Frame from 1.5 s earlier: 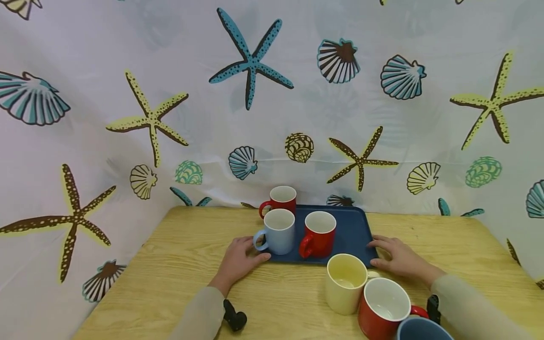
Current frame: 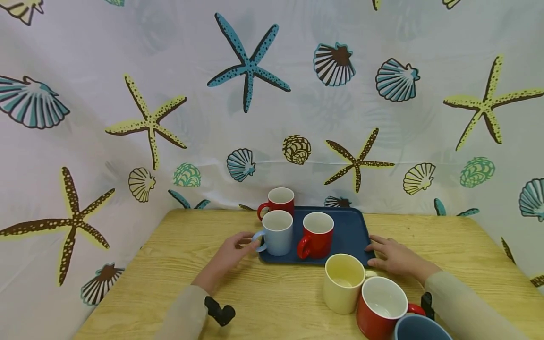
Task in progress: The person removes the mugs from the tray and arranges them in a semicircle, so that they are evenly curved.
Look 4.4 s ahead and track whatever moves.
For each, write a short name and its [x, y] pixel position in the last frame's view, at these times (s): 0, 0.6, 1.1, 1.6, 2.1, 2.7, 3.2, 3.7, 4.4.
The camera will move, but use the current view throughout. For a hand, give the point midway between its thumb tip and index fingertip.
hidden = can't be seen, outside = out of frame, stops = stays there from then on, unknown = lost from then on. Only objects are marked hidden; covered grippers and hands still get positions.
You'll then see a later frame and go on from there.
light blue mug: [277, 233] [277, 234] [277, 234] [276, 234] [276, 235] [275, 238] [273, 241] [275, 243] [284, 257]
left hand: [246, 231] [244, 232] [246, 233] [245, 232] [246, 234] [247, 237] [246, 244] [248, 247] [252, 259]

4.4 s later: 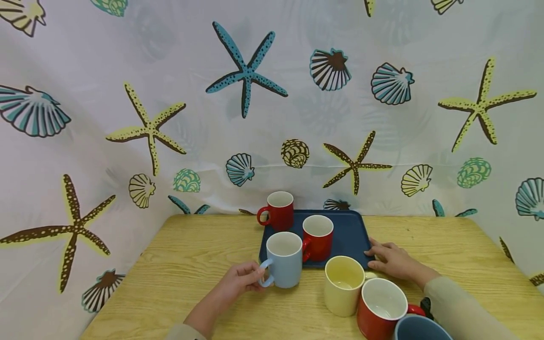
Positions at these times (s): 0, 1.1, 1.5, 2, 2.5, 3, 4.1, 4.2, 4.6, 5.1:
light blue mug: [284, 260] [303, 281] [303, 282] [303, 280] stops
left hand: [252, 263] [264, 279] [263, 278] [262, 273] [265, 272] [265, 272] [274, 238] [276, 235] [284, 232] [291, 236]

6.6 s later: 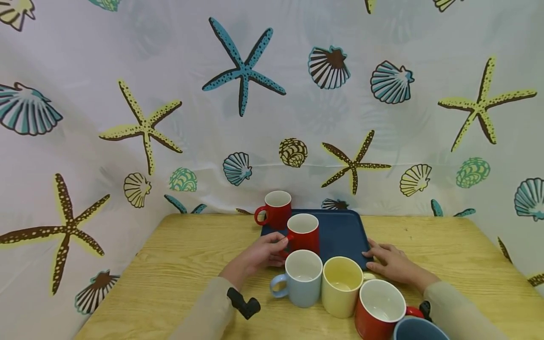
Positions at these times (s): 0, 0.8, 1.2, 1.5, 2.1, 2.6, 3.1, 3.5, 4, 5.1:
red mug with white interior: [303, 236] [284, 235] [272, 239] [268, 243] [256, 256] [246, 272] [241, 289] [244, 302] [264, 315] [280, 312]
left hand: [273, 235] [253, 235] [243, 240] [238, 244] [224, 256] [213, 270] [206, 285] [207, 295] [222, 303] [239, 299]

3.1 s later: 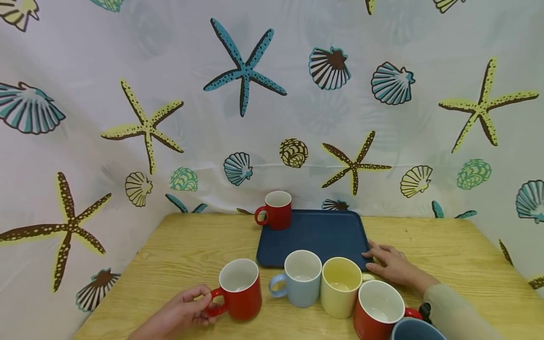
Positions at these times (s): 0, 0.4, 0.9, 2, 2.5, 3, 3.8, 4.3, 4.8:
red mug with white interior: [241, 289] [243, 302] [263, 314] [280, 311] stops
left hand: [205, 284] [206, 294] [221, 302] [238, 298] [240, 296] [241, 293] [231, 280] [230, 270] [234, 253]

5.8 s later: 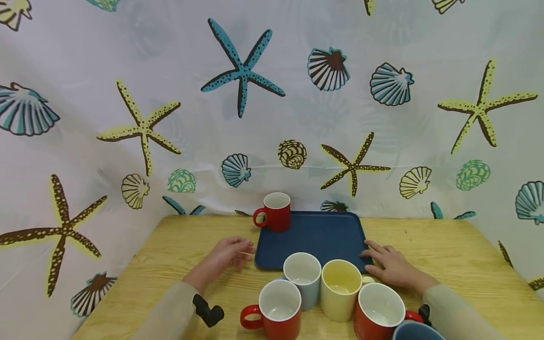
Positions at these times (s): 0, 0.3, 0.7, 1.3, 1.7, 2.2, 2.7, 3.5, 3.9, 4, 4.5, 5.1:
red mug with white interior: [277, 212] [277, 212] [277, 212] [277, 211] [277, 212] [277, 213] [278, 214] [276, 218] [274, 222] [274, 223] [272, 229] [264, 236]
left hand: [240, 234] [241, 225] [244, 218] [243, 210] [243, 208] [246, 208] [251, 211] [250, 217] [247, 220] [247, 221] [244, 227] [235, 235]

